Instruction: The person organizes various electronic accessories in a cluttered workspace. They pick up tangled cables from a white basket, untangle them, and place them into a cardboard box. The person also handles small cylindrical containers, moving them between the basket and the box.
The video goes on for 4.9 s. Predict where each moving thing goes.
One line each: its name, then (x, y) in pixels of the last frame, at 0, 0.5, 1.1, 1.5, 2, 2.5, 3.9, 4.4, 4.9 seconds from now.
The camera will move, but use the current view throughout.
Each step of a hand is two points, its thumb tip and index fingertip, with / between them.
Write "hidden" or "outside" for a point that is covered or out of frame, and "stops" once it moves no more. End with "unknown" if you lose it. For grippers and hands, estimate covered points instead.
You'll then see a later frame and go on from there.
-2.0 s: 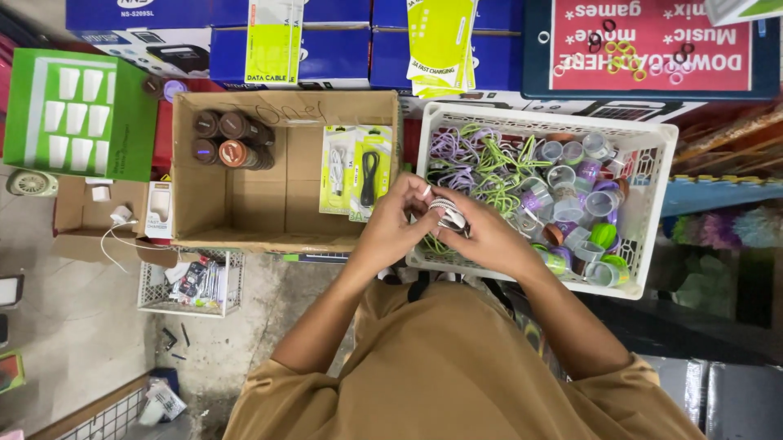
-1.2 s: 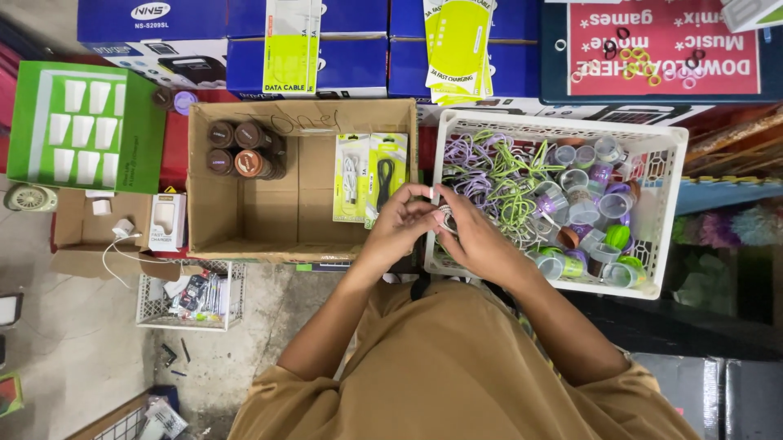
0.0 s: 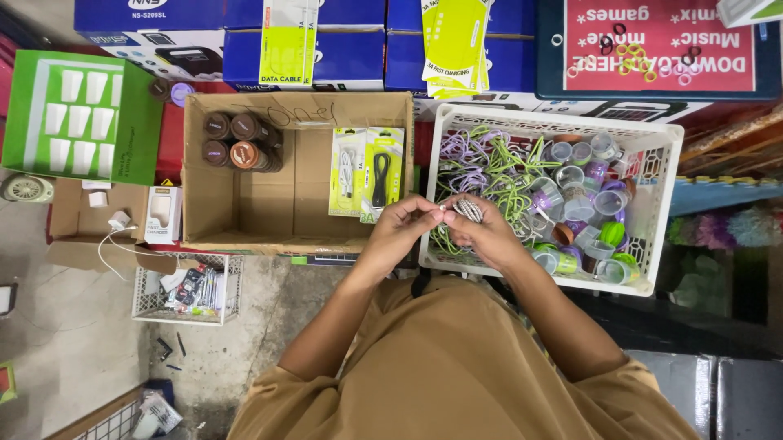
coiled white cable: (466, 210) (471, 202) (474, 193) (471, 200) (467, 233) (469, 245) (450, 213) (450, 203) (461, 185)
left hand: (439, 216)/(442, 216) (444, 220)/(443, 218) (447, 223)/(452, 212) (450, 228)/(449, 199) (448, 238)/(457, 200) (459, 260)/(471, 219) (438, 224)/(439, 203) (437, 209)/(429, 202) (450, 226)/(453, 208)
right hand: (447, 215)/(444, 209) (452, 203)/(452, 200) (446, 208)/(458, 201) (440, 220)/(458, 208) (459, 222)/(440, 225) (472, 231)/(437, 247) (468, 206)/(451, 204) (468, 208)/(456, 196) (471, 187)/(464, 175)

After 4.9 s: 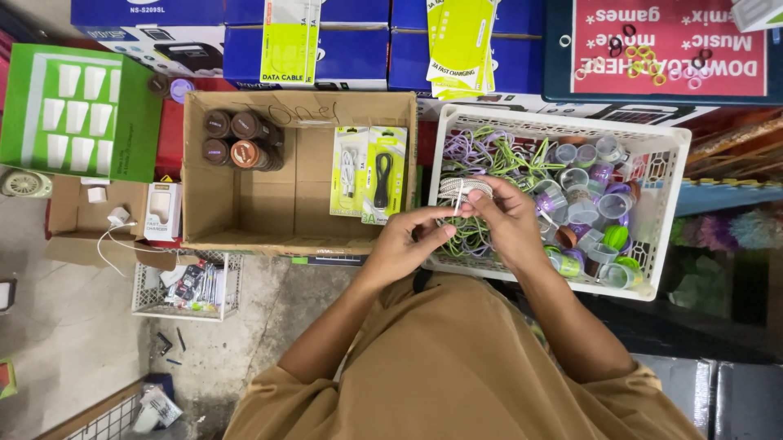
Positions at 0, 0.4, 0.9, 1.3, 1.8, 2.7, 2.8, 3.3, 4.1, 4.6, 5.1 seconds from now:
coiled white cable: (464, 189) (451, 219) (463, 194) (451, 217) (468, 198) (458, 201) (455, 201) (449, 209) (462, 216) (493, 220) (530, 219)
left hand: (452, 231)/(455, 213) (435, 224)/(442, 202) (452, 240)/(460, 212) (433, 227)/(444, 204) (448, 241)/(462, 220) (456, 243)/(464, 214) (453, 241)/(459, 209) (434, 226)/(432, 193) (442, 225)/(448, 208) (476, 235)/(481, 203) (508, 227)/(511, 211)
right hand: (474, 192)/(467, 179) (456, 221)/(448, 205) (475, 198)/(468, 188) (455, 217)/(450, 201) (478, 199)/(471, 191) (467, 200)/(462, 192) (465, 203)/(460, 195) (462, 210)/(456, 201) (479, 222)/(475, 204) (512, 230)/(512, 202) (545, 230)/(551, 198)

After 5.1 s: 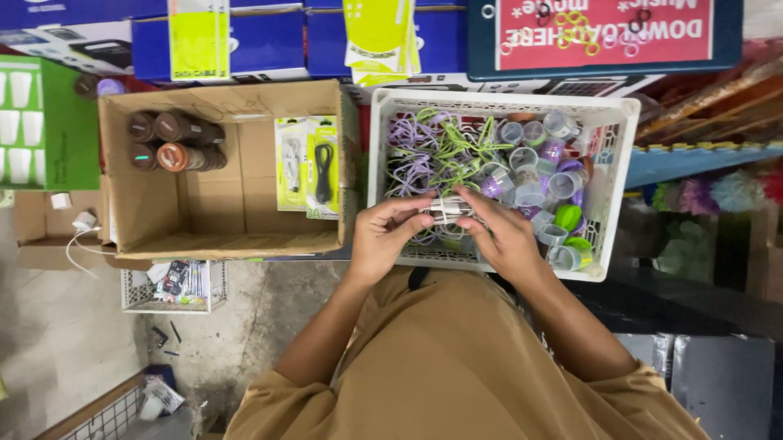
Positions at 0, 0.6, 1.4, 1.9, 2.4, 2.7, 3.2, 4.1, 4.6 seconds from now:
coiled white cable: (448, 209) (501, 203) (578, 189) (608, 204) (613, 197) (583, 185) (459, 221) (451, 229) (472, 255)
clear cylindrical container: (560, 125) (560, 125) (560, 125) (570, 114) (548, 137) (516, 187) (453, 224) (448, 230) (469, 257)
left hand: (427, 219)/(430, 201) (476, 209)/(477, 190) (565, 140)/(564, 112) (567, 129)/(578, 106) (546, 154)/(550, 115) (515, 208)/(519, 170) (468, 244)/(464, 202) (461, 246)/(458, 215) (482, 274)/(485, 245)
right hand: (463, 221)/(464, 187) (509, 221)/(517, 184) (576, 206)/(599, 180) (600, 222)/(625, 200) (614, 209)/(638, 195) (587, 199)/(617, 182) (470, 230)/(471, 213) (522, 227)/(519, 215) (536, 244)/(531, 232)

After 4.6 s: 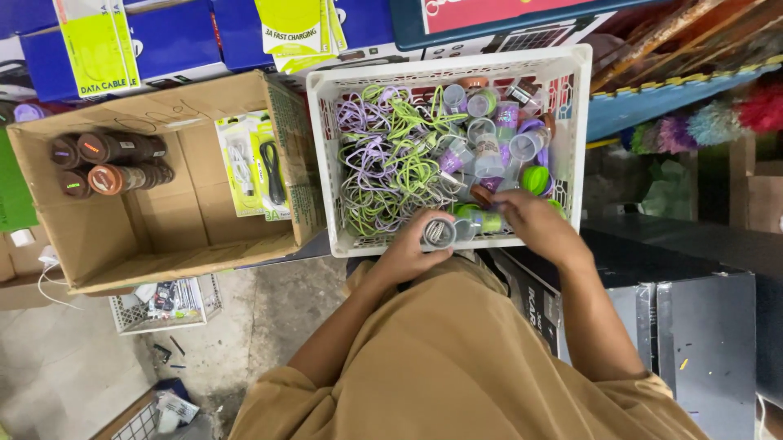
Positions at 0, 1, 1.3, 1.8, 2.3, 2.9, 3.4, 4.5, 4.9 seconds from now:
coiled white cable: (437, 232) (448, 220) (449, 219) (454, 218) (437, 211) (405, 222) (378, 231) (115, 259) hidden
clear cylindrical container: (438, 235) (449, 223) (450, 221) (458, 217) (439, 210) (425, 218) (377, 228) (105, 258) (81, 231)
orange-brown container lid: (482, 196) (485, 194) (486, 196) (474, 196) (452, 196) (437, 202) (406, 199) (187, 216) (159, 206)
left hand: (450, 251)/(449, 219) (462, 240)/(463, 206) (463, 239)/(455, 206) (474, 238)/(461, 199) (456, 219)/(446, 179) (438, 219)/(426, 192) (397, 242)/(368, 214) (92, 265)/(135, 252) (28, 277)/(31, 266)
right hand: (503, 211)/(496, 198) (494, 208)/(493, 190) (491, 204)/(493, 190) (483, 217)/(487, 199) (448, 253)/(462, 189) (427, 256)/(439, 197) (386, 250)/(392, 195) (113, 257)/(109, 221) (97, 243)/(90, 206)

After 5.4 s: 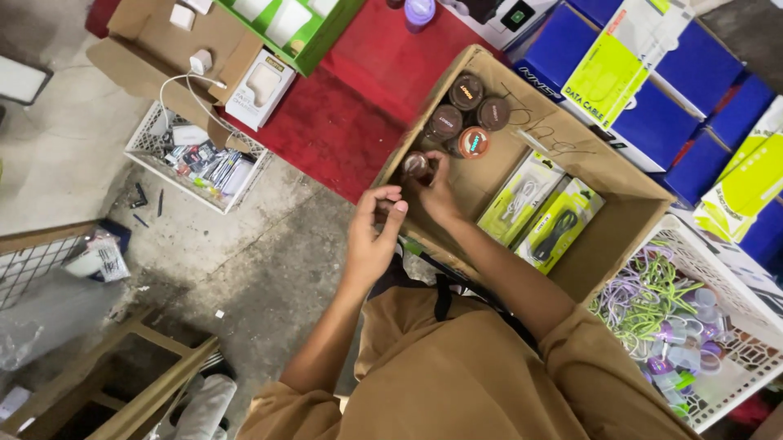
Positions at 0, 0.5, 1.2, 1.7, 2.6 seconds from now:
clear cylindrical container: (417, 167) (413, 172) (419, 164) (423, 156) (424, 151)
orange-brown container lid: (416, 163) (410, 168) (419, 159) (425, 150) (425, 146)
right hand: (406, 178)/(427, 151) (415, 172)/(428, 153) (422, 159)/(418, 152) (426, 149)/(421, 146) (423, 145)/(430, 141)

